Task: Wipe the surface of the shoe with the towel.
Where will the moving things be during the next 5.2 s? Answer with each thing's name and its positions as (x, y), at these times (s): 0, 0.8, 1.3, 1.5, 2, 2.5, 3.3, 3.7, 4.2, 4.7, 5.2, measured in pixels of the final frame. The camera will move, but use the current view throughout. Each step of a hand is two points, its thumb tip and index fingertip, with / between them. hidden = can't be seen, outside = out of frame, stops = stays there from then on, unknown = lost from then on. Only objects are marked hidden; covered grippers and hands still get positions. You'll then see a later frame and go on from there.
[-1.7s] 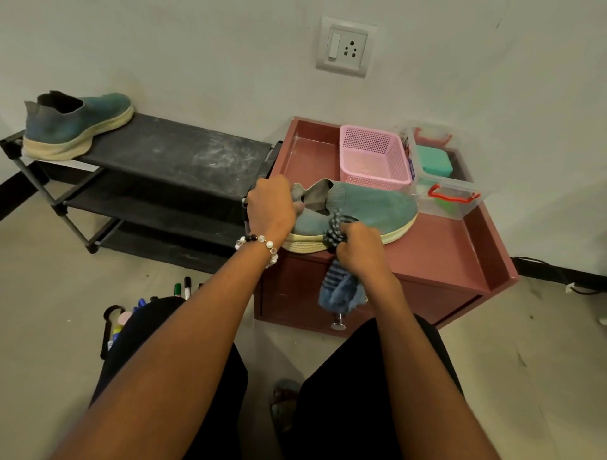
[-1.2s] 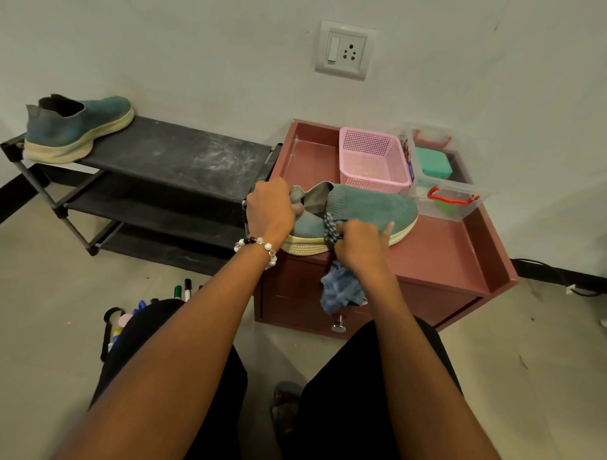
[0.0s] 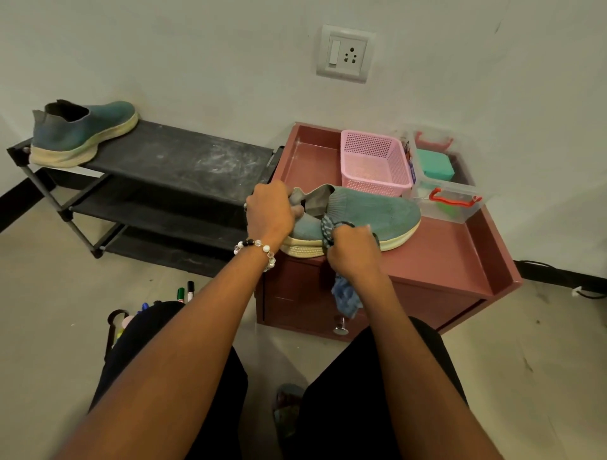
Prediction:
blue striped towel: (343, 267) (338, 266) (358, 270) (364, 269) (370, 263) (355, 271) (353, 273) (355, 275) (381, 268) (369, 264) (360, 269)
left hand: (299, 206)/(290, 212) (297, 203)/(289, 214) (302, 200)/(287, 205) (320, 208)/(317, 184) (305, 248)/(311, 231) (306, 249)/(311, 230) (305, 247)/(313, 229) (306, 246)/(313, 232) (302, 255)/(312, 235) (300, 262)/(311, 239) (296, 263)/(308, 240)
right hand: (340, 241)/(339, 243) (326, 242)/(319, 238) (368, 250)/(354, 240) (380, 244)/(368, 237) (343, 254)/(346, 232) (361, 259)/(345, 234) (364, 257)/(348, 245) (367, 255)/(356, 241) (355, 249)/(354, 241) (342, 248)/(335, 231) (344, 251)/(328, 228)

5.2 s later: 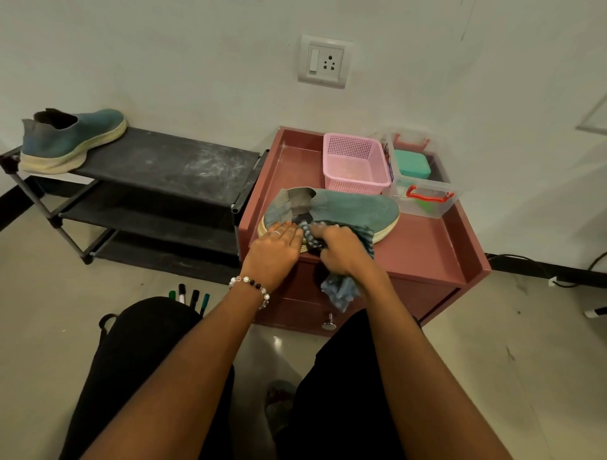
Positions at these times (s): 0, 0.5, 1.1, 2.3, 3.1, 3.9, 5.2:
blue striped towel: (341, 263) (331, 268) (374, 255) (366, 272) (359, 272) (341, 266) (378, 264)
left hand: (282, 260)/(292, 237) (277, 262)/(289, 238) (293, 264)/(304, 239) (303, 254)/(317, 221) (304, 282)/(317, 224) (299, 281)/(302, 218) (295, 286)/(301, 220)
right hand: (325, 246)/(310, 226) (335, 250)/(312, 232) (346, 244)/(340, 228) (367, 247)/(357, 241) (363, 249)/(347, 236) (325, 243)/(312, 236) (358, 248)/(355, 239)

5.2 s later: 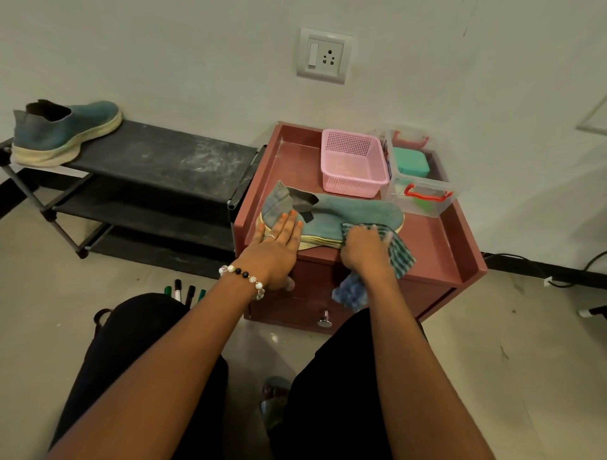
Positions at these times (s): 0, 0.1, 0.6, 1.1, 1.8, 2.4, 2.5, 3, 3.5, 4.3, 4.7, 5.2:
blue striped towel: (375, 263) (354, 261) (340, 267) (332, 270) (369, 273) (379, 266) (391, 261) (379, 269) (356, 282) (381, 240) (377, 248) (405, 257)
left hand: (291, 283)/(297, 218) (294, 283)/(297, 217) (297, 283)/(297, 217) (300, 281)/(296, 217) (295, 277)/(295, 215) (284, 262)/(296, 215) (282, 261)/(296, 216) (280, 261)/(297, 215) (278, 261)/(297, 216) (295, 250)/(302, 212) (290, 259)/(305, 217) (284, 259)/(305, 217)
right hand: (355, 246)/(351, 237) (330, 245)/(323, 234) (330, 249)/(314, 233) (327, 250)/(309, 232) (376, 252)/(369, 245) (381, 248)/(387, 232) (368, 249)/(378, 230) (375, 246)/(387, 225) (373, 254)/(373, 251) (431, 228)/(431, 215) (374, 248)/(388, 225) (395, 239)/(398, 225)

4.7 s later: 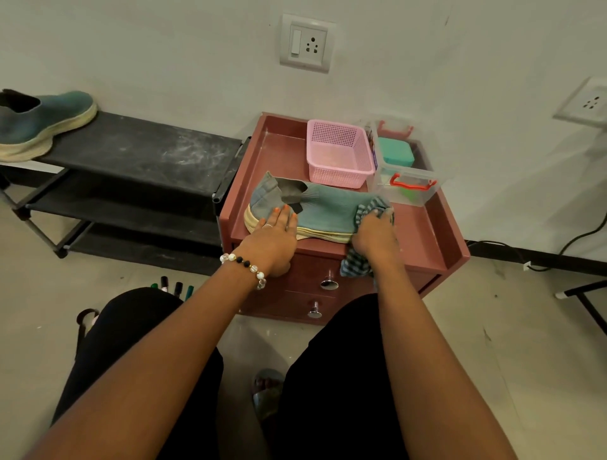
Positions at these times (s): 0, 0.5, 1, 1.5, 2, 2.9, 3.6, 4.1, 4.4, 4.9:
blue striped towel: (364, 238) (391, 246) (384, 247) (344, 262) (384, 247) (366, 246) (336, 240) (368, 254) (328, 264) (342, 259)
left hand: (277, 251)/(292, 208) (271, 251)/(292, 208) (272, 252)/(291, 209) (277, 257)/(291, 210) (276, 259)/(291, 212) (278, 261)/(291, 212) (280, 261)/(291, 211) (280, 263)/(292, 212) (279, 263)/(291, 213) (274, 258)/(291, 211)
right hand: (361, 237)/(375, 215) (381, 228)/(385, 214) (377, 231)/(374, 225) (351, 232)/(340, 224) (373, 230)/(373, 228) (365, 234)/(368, 229) (345, 214)/(339, 214) (362, 244)/(369, 233) (329, 238)/(326, 240) (346, 244)/(318, 219)

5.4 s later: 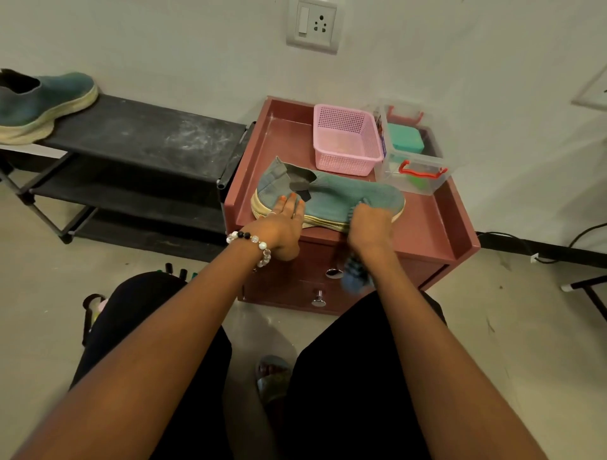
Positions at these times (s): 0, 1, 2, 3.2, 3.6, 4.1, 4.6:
teal slip-on shoe with cream sole: (327, 197) (327, 197) (327, 196) (313, 176) stops
blue striped towel: (357, 256) (344, 253) (361, 235) (324, 182) (368, 187) (358, 184) (347, 184)
left hand: (286, 245)/(297, 197) (292, 246)/(298, 198) (288, 217)/(316, 191) (287, 194)/(294, 164) (284, 209)/(297, 173) (285, 202)/(282, 140) (282, 203)/(291, 153)
right hand: (362, 221)/(359, 216) (349, 221)/(351, 217) (376, 219)/(371, 198) (326, 204)/(319, 172) (377, 192)/(377, 165) (371, 186)/(363, 157) (360, 186)/(350, 155)

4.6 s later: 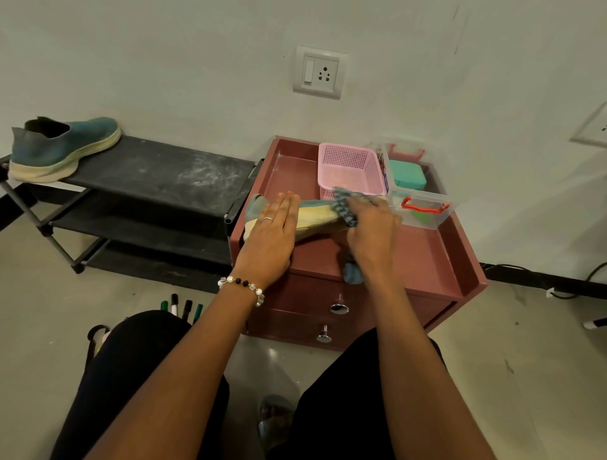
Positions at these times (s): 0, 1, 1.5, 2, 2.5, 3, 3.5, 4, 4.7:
blue striped towel: (349, 220) (334, 221) (325, 220) (319, 225) (364, 219) (376, 233) (374, 233) (375, 231) (369, 229)
left hand: (286, 239)/(295, 192) (283, 239)/(294, 203) (285, 237)/(295, 198) (287, 243)/(296, 199) (304, 235)/(299, 200) (301, 241)/(300, 211) (300, 241)/(300, 209) (300, 239)/(298, 205) (299, 235)/(297, 201)
right hand: (362, 222)/(352, 193) (336, 226)/(335, 202) (328, 219)/(328, 197) (325, 235)/(313, 210) (371, 224)/(370, 191) (393, 223)/(383, 202) (396, 223)/(383, 200) (393, 220)/(381, 200) (383, 224)/(372, 198)

